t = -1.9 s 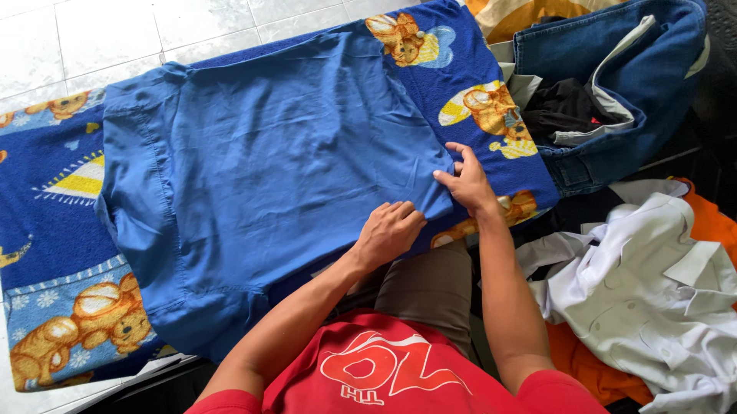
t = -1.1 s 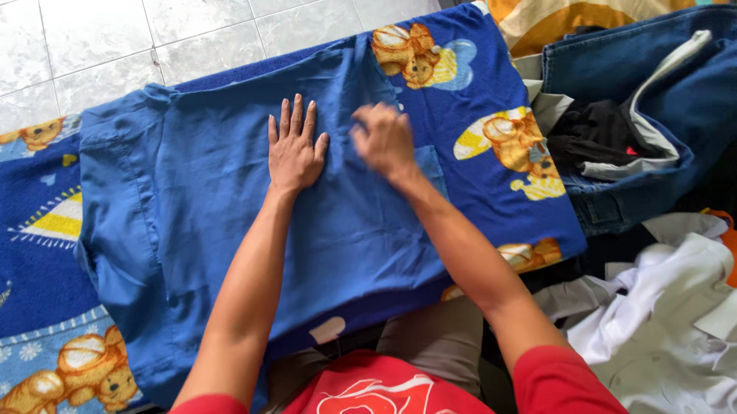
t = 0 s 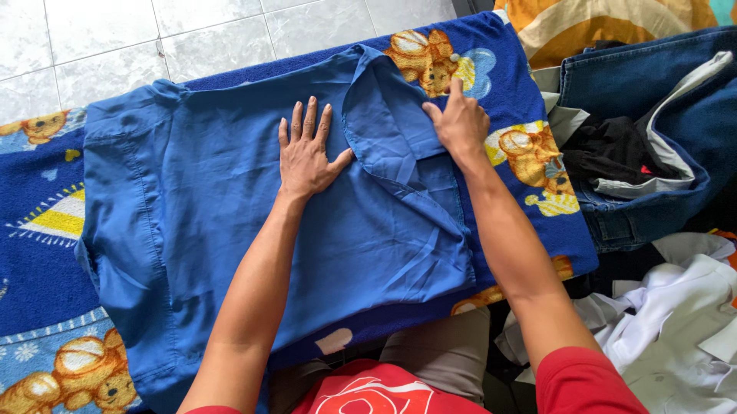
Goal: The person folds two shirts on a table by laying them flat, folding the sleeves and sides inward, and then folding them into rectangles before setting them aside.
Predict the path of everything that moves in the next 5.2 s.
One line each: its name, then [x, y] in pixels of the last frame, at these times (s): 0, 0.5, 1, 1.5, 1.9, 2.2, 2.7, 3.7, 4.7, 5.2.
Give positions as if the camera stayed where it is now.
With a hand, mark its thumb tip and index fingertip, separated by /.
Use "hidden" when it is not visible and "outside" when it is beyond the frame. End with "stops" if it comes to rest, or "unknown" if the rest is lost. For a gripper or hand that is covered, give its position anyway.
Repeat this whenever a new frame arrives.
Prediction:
blue short-sleeved shirt: [265, 213] [256, 220] [261, 218] [266, 218] [264, 216] [263, 217] [263, 213] [265, 193] [297, 219] [256, 226]
left hand: [352, 151]/[325, 105] [345, 142]/[321, 96] [353, 135]/[327, 94] [351, 134]/[329, 97] [350, 134]/[328, 97] [349, 134]/[327, 96] [344, 126]/[329, 94] [404, 70]/[389, 22] [416, 295]/[415, 264] [264, 332]/[210, 312]
right hand: [423, 105]/[450, 88] [366, 75]/[383, 88] [406, 49]/[411, 27] [392, 70]/[394, 59] [394, 58]/[404, 38] [377, 51]/[389, 52] [406, 90]/[427, 96] [447, 244]/[461, 245] [415, 229]/[418, 203] [396, 218]/[420, 180]

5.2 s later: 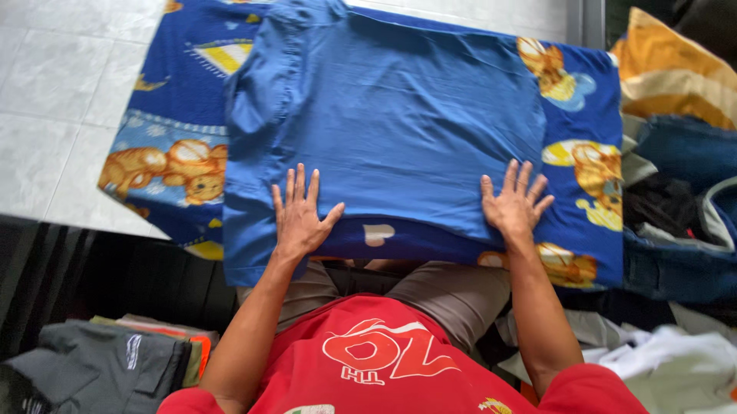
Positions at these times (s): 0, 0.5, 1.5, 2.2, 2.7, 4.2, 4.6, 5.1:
blue short-sleeved shirt: [380, 124] [393, 128] [388, 118] [395, 126] [394, 135] [382, 133] [388, 134] [400, 133]
left hand: [342, 206]/[313, 169] [251, 98]/[244, 105] [254, 107]/[233, 105] [258, 181]/[246, 189] [250, 69]/[244, 69] [369, 70]/[353, 34] [364, 77]/[343, 37] [300, 82]/[286, 59]
right hand: [484, 179]/[516, 162] [314, 146]/[331, 109] [285, 162]/[296, 117] [280, 179]/[292, 116] [351, 89]/[366, 67] [425, 77]/[441, 53] [508, 69]/[538, 56] [468, 75]/[507, 58]

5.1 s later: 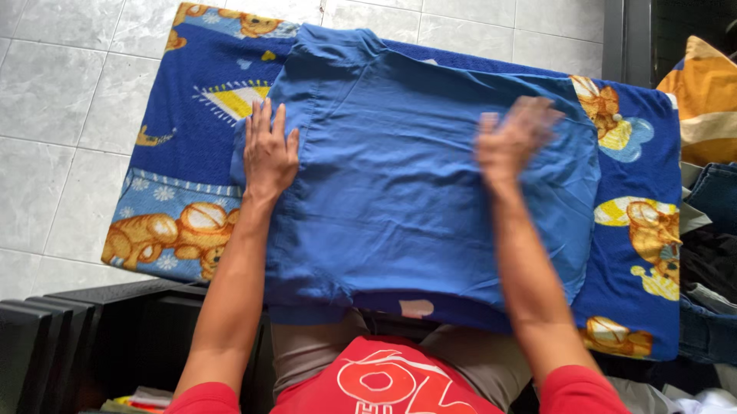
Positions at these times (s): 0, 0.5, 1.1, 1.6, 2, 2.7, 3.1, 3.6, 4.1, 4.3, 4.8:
blue short-sleeved shirt: [412, 182] [406, 169] [415, 174] [419, 180] [415, 174] [417, 164] [428, 174] [430, 173] [434, 179] [435, 183] [426, 157]
left hand: [300, 131]/[283, 105] [331, 186]/[303, 135] [334, 209]/[304, 176] [345, 224]/[305, 185] [275, 208]/[259, 201] [274, 190]/[247, 190] [274, 203]/[237, 200] [293, 262]/[253, 261] [299, 282]/[289, 261] [284, 274]/[246, 240] [283, 130]/[286, 131]
right hand: [486, 115]/[529, 95] [412, 172]/[437, 143] [354, 205]/[383, 169] [527, 258]/[562, 238] [392, 207]/[418, 172] [350, 213]/[379, 176] [527, 278]/[572, 255] [552, 306]/[554, 295] [560, 301]/[564, 295] [566, 299]/[570, 294] [576, 208]/[573, 202]

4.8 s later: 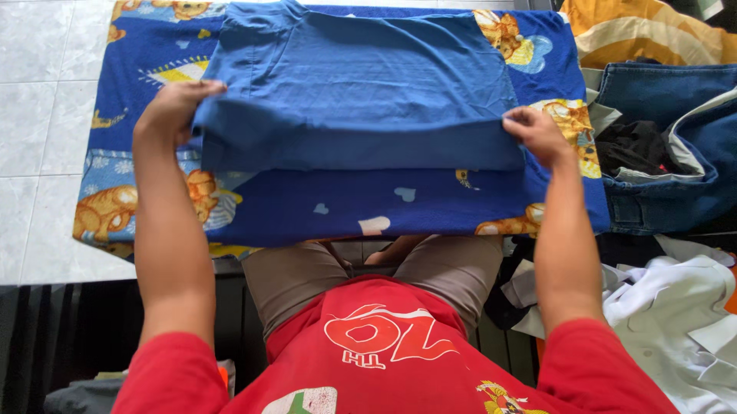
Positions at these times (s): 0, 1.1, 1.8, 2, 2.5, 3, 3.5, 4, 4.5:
blue short-sleeved shirt: [359, 98] [344, 94] [350, 90] [348, 94] [339, 96] [336, 105] [345, 107] [345, 107] [331, 101]
left hand: [219, 90]/[224, 94] [206, 175]/[172, 146] [318, 145]/[288, 111] [316, 146]/[288, 112] [226, 100]/[231, 45] [244, 63]/[239, 62] [246, 65]/[238, 61] [242, 63]/[237, 61] [212, 154]/[214, 144]
right hand: [505, 124]/[503, 120] [472, 142]/[505, 116] [440, 133]/[458, 105] [469, 136]/[484, 111] [285, 134]/[275, 107] [256, 130]/[260, 94] [286, 82]/[308, 77] [300, 75]/[310, 76] [297, 154]/[293, 147]

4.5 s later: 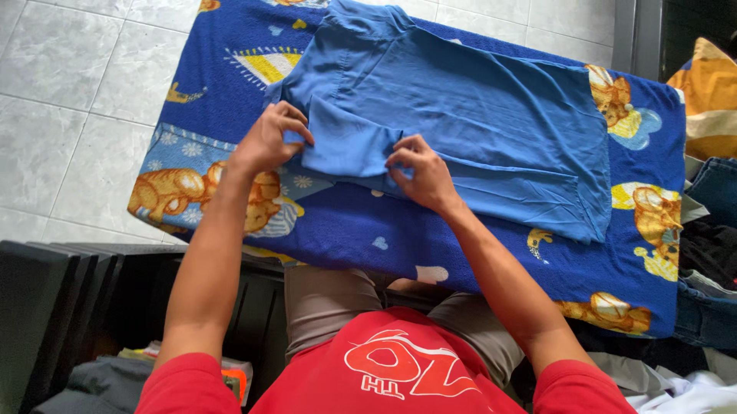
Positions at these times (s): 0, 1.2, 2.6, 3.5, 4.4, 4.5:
blue short-sleeved shirt: [443, 129] [452, 120] [441, 145] [451, 160] [444, 156] [442, 156]
left hand: [305, 148]/[312, 139] [391, 154]/[386, 119] [358, 26]/[335, 0] [329, 121]/[333, 111] [334, 107]/[316, 99] [330, 102]/[319, 101]
right hand: [391, 171]/[390, 164] [405, 160]/[427, 127] [586, 89]/[585, 76] [580, 187]/[579, 180] [382, 94]/[398, 90] [389, 91]/[400, 91]

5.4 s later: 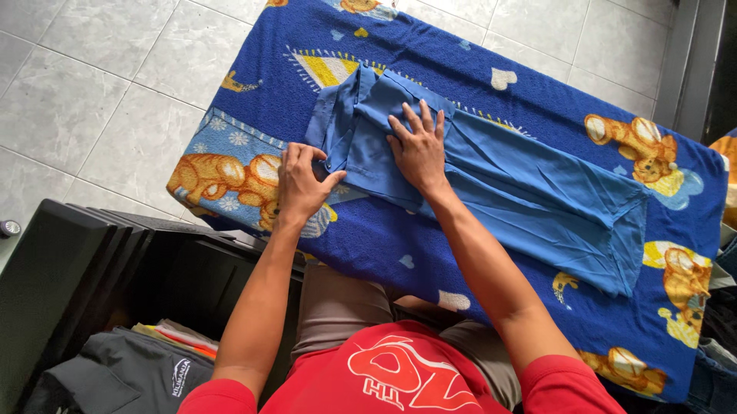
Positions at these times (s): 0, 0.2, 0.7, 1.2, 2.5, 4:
left hand: [343, 174]/[321, 159] [340, 173]/[321, 163] [330, 174]/[324, 164] [325, 180]/[316, 177] [474, 187]/[475, 174] [373, 117]/[355, 110]
right hand: [387, 140]/[389, 118] [376, 152]/[388, 118] [367, 186]/[363, 174] [365, 202]/[362, 180] [584, 217]/[604, 217] [491, 168]/[494, 164]

